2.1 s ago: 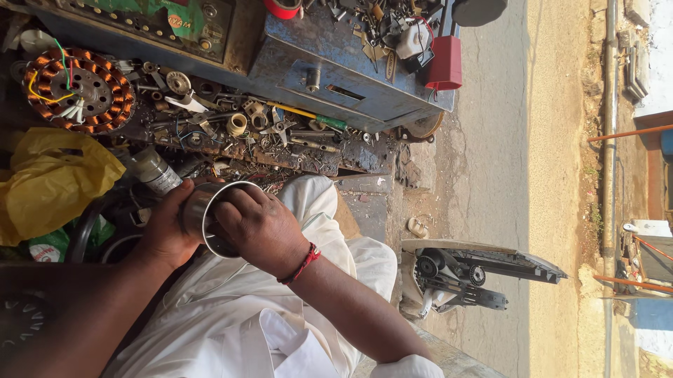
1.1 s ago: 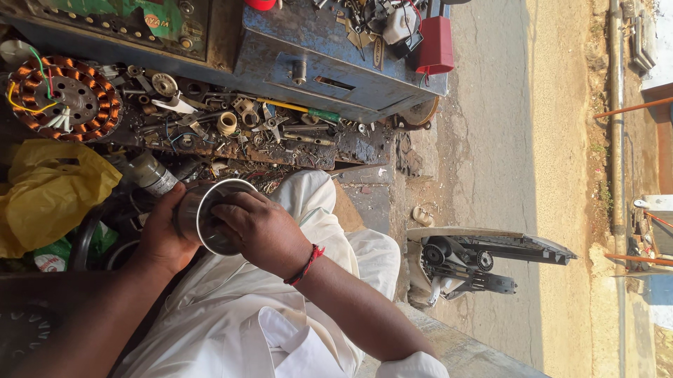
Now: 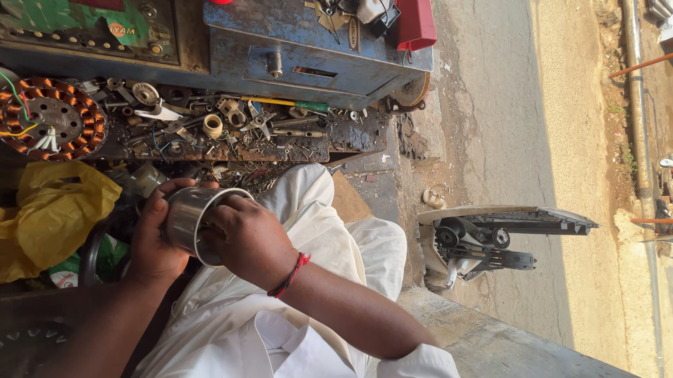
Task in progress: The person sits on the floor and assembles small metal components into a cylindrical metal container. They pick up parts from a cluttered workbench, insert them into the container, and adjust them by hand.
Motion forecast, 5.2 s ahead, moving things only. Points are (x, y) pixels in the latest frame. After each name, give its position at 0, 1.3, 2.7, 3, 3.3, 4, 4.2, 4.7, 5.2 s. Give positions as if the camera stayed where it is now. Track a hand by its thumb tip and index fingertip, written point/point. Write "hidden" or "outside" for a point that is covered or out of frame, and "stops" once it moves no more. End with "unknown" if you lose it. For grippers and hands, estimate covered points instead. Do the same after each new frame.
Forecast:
steel mixer jar with black base: (202, 223) (215, 222) (252, 223) (248, 221) (247, 215) (254, 227) (255, 228) (269, 233) (349, 251)
left hand: (155, 198)/(187, 184) (179, 190)/(213, 187) (223, 190)/(249, 183) (216, 188)/(245, 182) (210, 179)/(244, 174) (225, 190)/(255, 184) (226, 195)/(257, 187) (244, 206)/(267, 184) (359, 301)/(351, 199)
right hand: (206, 238)/(205, 221) (235, 241)/(219, 209) (263, 236)/(270, 226) (253, 230)/(267, 223) (253, 241)/(268, 210) (263, 246)/(274, 218) (261, 249)/(275, 228) (280, 250)/(285, 240) (333, 270)/(328, 226)

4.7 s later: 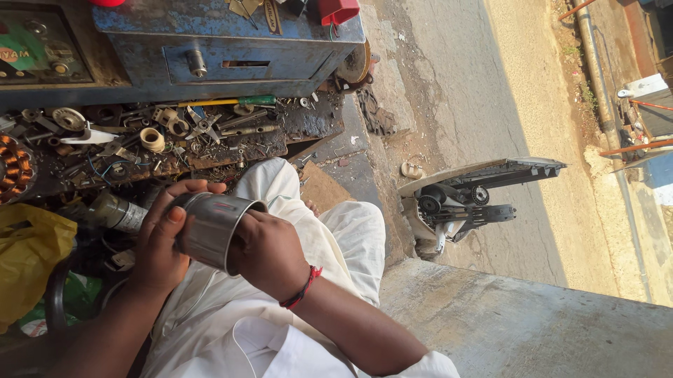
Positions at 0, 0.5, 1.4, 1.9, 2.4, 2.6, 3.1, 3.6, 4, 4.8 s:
steel mixer jar with black base: (213, 231) (294, 232) (295, 237) (291, 238) (229, 205) (204, 207) (222, 223) (192, 210) (211, 228) (236, 240)
black coupler with metal shaft: hidden hidden hidden hidden (285, 213) (293, 202) (250, 195) (229, 213) (244, 206) (244, 231)
left hand: (178, 209)/(203, 184) (306, 277)/(277, 181) (319, 279)/(288, 200) (312, 276)/(281, 195) (192, 199)/(193, 157) (151, 190)/(173, 172) (182, 199)/(205, 189) (177, 215)/(190, 185) (232, 257)/(194, 198) (255, 263)/(237, 206)
right hand: (233, 246)/(236, 235) (286, 254)/(276, 213) (280, 232)/(266, 213) (272, 226)/(260, 207) (294, 216)/(279, 199) (309, 207)/(292, 186) (263, 202)/(249, 178) (247, 222)/(228, 194) (251, 230)/(241, 188) (253, 244)/(234, 218)

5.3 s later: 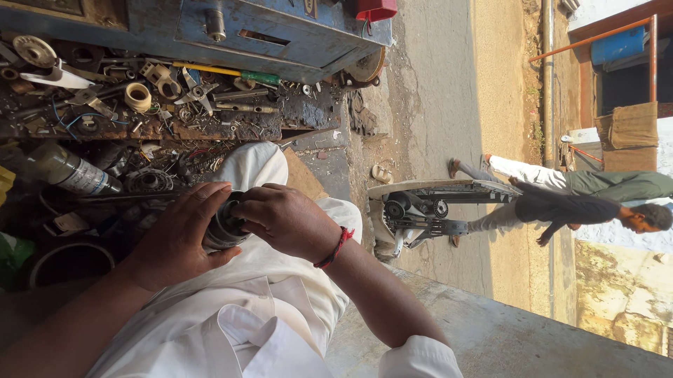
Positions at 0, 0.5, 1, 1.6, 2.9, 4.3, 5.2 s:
steel mixer jar with black base: (223, 223) (223, 228) (214, 226) (232, 227) (245, 226) stops
black coupler with metal shaft: (233, 217) (229, 224) (219, 224) (238, 224) (254, 224) stops
left hand: (236, 252)/(227, 188) (235, 255)/(225, 194) (229, 261)/(210, 192) (241, 259)/(240, 194) (247, 259)/(249, 195) stops
right hand: (240, 230)/(232, 215) (232, 234)/(231, 223) (230, 233)/(224, 218) (251, 237)/(247, 230) (272, 234)/(251, 224) (276, 233)/(252, 228) (270, 237)/(265, 233)

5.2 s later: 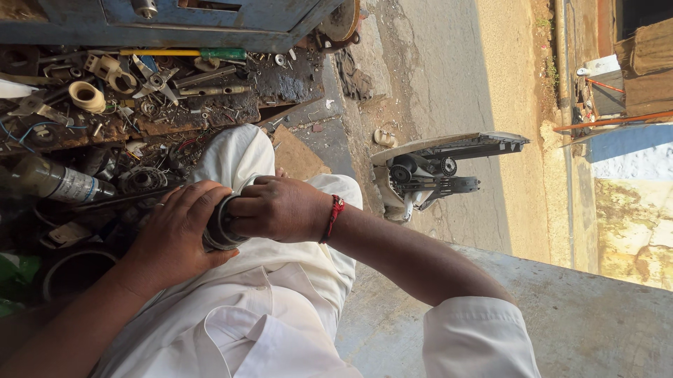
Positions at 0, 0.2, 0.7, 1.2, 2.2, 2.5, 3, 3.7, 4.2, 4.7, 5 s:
steel mixer jar with black base: (223, 222) (224, 223) (219, 226) (226, 224) (221, 227) (226, 226) (228, 225) (194, 202) (125, 192) (67, 185) (78, 187)
black coupler with metal shaft: (229, 218) (230, 219) (224, 221) (234, 221) (229, 224) (234, 223) (235, 222) (196, 194) hidden hidden hidden
left hand: (232, 254)/(225, 187) (233, 257)/(224, 191) (230, 257)/(218, 191) (234, 255)/(226, 190) (230, 258)/(218, 195) (234, 257)/(225, 192) (235, 256)/(227, 193) (216, 237)/(180, 166) (76, 216)/(54, 157) outside/(22, 152) outside/(34, 148)
right hand: (250, 231)/(243, 227) (241, 233)/(238, 227) (227, 227)/(229, 218) (257, 236)/(233, 234) (237, 226)/(234, 214) (260, 236)/(237, 234) (241, 229)/(242, 225) (277, 201)/(269, 189) (242, 196)/(231, 190) (221, 192)/(207, 188) (217, 189)/(203, 186)

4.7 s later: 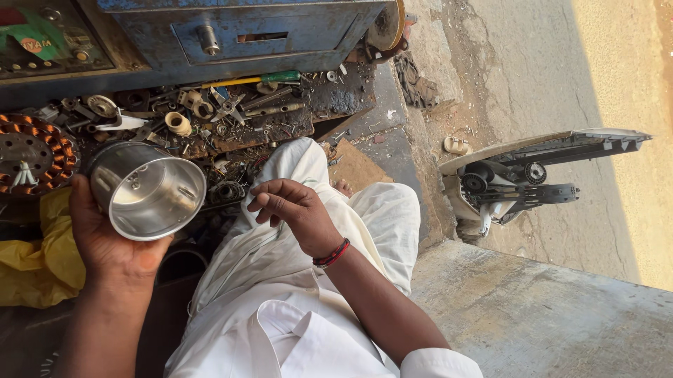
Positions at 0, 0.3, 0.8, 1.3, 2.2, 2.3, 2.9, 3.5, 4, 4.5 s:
steel mixer jar with black base: (147, 191) (155, 193) (156, 202) (150, 223) (177, 210) (181, 208) (190, 205) (192, 211) (197, 213) (228, 214)
left hand: (72, 178)/(119, 166) (83, 181)/(127, 163) (90, 196)/(128, 178) (123, 237)/(147, 225) (114, 207)/(150, 197) (120, 203)/(155, 194) (144, 205)/(178, 187) (148, 207)/(177, 195) (153, 210)/(170, 199) (188, 207)/(210, 203)
right hand: (266, 198)/(256, 195) (262, 195)/(251, 193) (369, 365)/(392, 344) outside (224, 223)/(228, 215) (202, 227)/(200, 213) (209, 227)/(211, 220) (201, 227)/(202, 221) (204, 231)/(204, 223) (232, 230)/(237, 231)

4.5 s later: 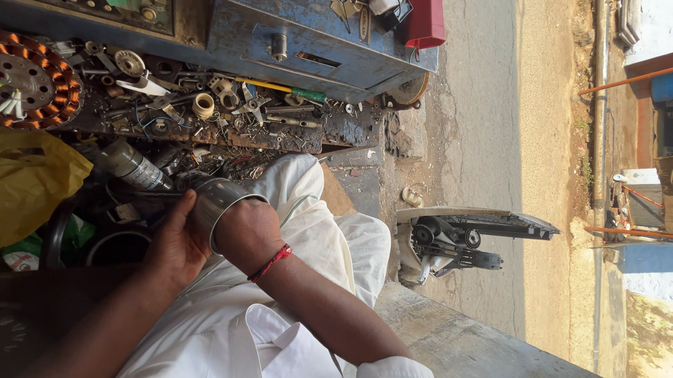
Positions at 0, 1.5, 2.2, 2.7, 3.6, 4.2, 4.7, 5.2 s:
steel mixer jar with black base: (223, 212) (239, 216) (230, 215) (227, 217) (236, 220) (264, 208) stops
small metal washer: hidden hidden (288, 184) (365, 150) (372, 135) (268, 200) hidden hidden
left hand: (186, 196)/(207, 197) (233, 224)/(223, 182) (209, 207)/(216, 182) (203, 204)/(218, 185) (219, 204)/(227, 190) (250, 198)/(240, 179) (260, 197)/(246, 181) (260, 198)/(248, 181)
right hand: (225, 229)/(230, 232) (226, 220)/(229, 211) (289, 188)/(290, 184) (366, 148)/(365, 146) (379, 137)/(374, 134) (279, 214)/(277, 204) (264, 214)/(265, 208) (267, 216)/(268, 212)

